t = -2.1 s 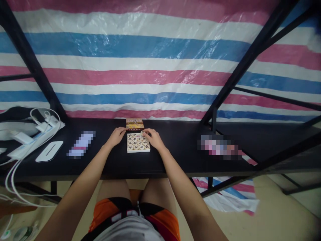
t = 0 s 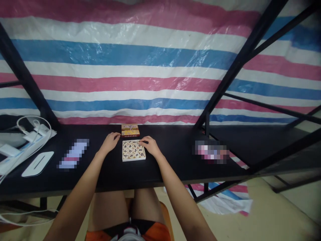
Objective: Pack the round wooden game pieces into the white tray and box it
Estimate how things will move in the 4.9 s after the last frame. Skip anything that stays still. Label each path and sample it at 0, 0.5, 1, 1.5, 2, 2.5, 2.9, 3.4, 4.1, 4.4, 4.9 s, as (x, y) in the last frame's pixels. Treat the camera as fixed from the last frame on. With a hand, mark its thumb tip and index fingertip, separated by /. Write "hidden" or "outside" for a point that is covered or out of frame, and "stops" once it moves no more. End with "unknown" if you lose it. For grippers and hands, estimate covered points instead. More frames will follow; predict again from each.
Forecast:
yellow printed box lid: (130, 131) (132, 131) (134, 146) (134, 149) (131, 142) (132, 139) (132, 139) (135, 137) (134, 136) (134, 134) (138, 136)
white tray of game pieces: (133, 151) (133, 151) (133, 151) (135, 152) (134, 146) (133, 139) (132, 134) (136, 135) (135, 134) (137, 135) hidden
left hand: (120, 137)/(122, 136) (126, 130)/(127, 130) (128, 150)/(128, 148) (129, 150)/(124, 152) (129, 143)/(124, 143) (127, 143)/(125, 137) (120, 140)/(122, 136) (123, 136)/(125, 136) (129, 141)/(125, 140) (130, 142)/(128, 139) (134, 147)/(136, 143)
right hand: (140, 142)/(140, 143) (137, 130)/(137, 131) (140, 143)/(143, 144) (138, 149)/(143, 150) (135, 142)/(138, 141) (137, 144)/(137, 138) (143, 135)/(139, 135) (142, 138)/(142, 136) (140, 138)/(143, 135) (138, 139)/(139, 138) (139, 137)/(135, 135)

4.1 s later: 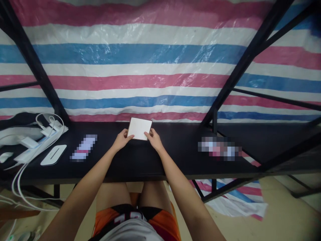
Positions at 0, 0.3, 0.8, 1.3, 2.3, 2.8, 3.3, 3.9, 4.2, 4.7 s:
yellow printed box lid: (139, 131) (139, 129) (143, 131) (142, 133) (142, 135) (142, 138) (141, 138) (139, 131) (138, 127) (137, 144)
left hand: (134, 135)/(131, 134) (135, 137)/(133, 134) (139, 142)/(141, 137) (132, 131)/(131, 128) (131, 136)/(133, 131) (127, 134)/(132, 130) (128, 133)/(131, 129) (131, 130)/(133, 130) (134, 130)/(133, 126) (133, 133)/(136, 135)
right hand: (145, 133)/(147, 130) (143, 134)/(144, 133) (144, 131)/(140, 130) (147, 135)/(143, 132) (148, 136)/(145, 131) (149, 134)/(147, 126) (148, 134)/(147, 127) (146, 130)/(145, 132) (142, 132)/(141, 133) (142, 140)/(141, 140)

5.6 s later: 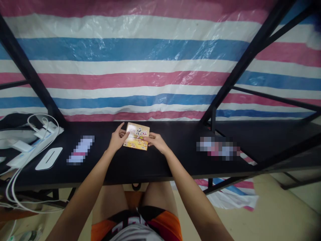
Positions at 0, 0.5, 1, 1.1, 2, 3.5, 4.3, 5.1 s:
yellow printed box lid: (137, 136) (136, 141) (135, 112) (136, 122) (134, 130) stops
round wooden game piece: hidden hidden (142, 138) (142, 138) (142, 138) (148, 135) (146, 134) (146, 134)
left hand: (129, 133)/(126, 124) (130, 137)/(127, 140) (127, 120)/(125, 112) (125, 124)/(127, 118) (127, 134)/(129, 131) (128, 136)/(130, 136) stops
right hand: (145, 139)/(144, 135) (140, 138)/(145, 143) (144, 117)/(144, 112) (146, 122)/(143, 117) (145, 133)/(142, 132) (149, 134)/(150, 134) (150, 137)/(146, 134) (142, 139)/(143, 139)

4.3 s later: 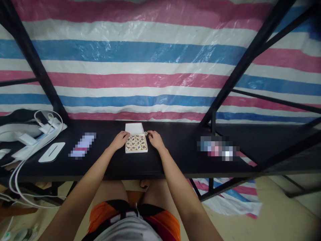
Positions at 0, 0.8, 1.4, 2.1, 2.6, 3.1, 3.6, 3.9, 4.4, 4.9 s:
round wooden game piece: hidden (143, 137) (153, 134) hidden hidden hidden (149, 134) stops
round wooden game piece: hidden hidden hidden hidden hidden (143, 138) (156, 135) stops
right hand: (150, 136)/(146, 133) (142, 137)/(143, 137) (154, 132)/(155, 134) (142, 138)/(142, 137) (141, 141)/(140, 140) (142, 142)/(142, 139) (157, 135)/(157, 135) (157, 133)/(156, 135) (146, 138)/(145, 137) (142, 144)/(142, 143)

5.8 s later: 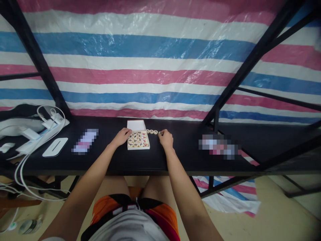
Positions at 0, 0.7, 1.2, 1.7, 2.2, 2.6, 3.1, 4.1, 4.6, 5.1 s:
round wooden game piece: hidden hidden hidden hidden hidden hidden hidden (141, 142) (141, 142) (153, 134)
right hand: (160, 134)/(161, 133) (160, 134)/(160, 132) (159, 135)/(158, 131) (159, 135)/(158, 131) (158, 133)/(159, 133) (159, 133)/(159, 132) (142, 143)/(142, 140) (139, 145)/(140, 141) (141, 144)/(139, 141) (153, 133)/(151, 134)

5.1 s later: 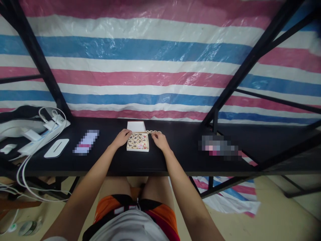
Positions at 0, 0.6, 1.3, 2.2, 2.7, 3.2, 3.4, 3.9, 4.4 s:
round wooden game piece: hidden hidden hidden hidden hidden (141, 142) (141, 142) (145, 136) (153, 136)
right hand: (153, 134)/(151, 135) (147, 137)/(146, 136) (154, 136)/(154, 136) (147, 138)/(147, 137) (146, 136)/(146, 134) (140, 143)/(139, 140) (140, 144)/(139, 140) (146, 138)/(145, 134) (153, 137)/(153, 136)

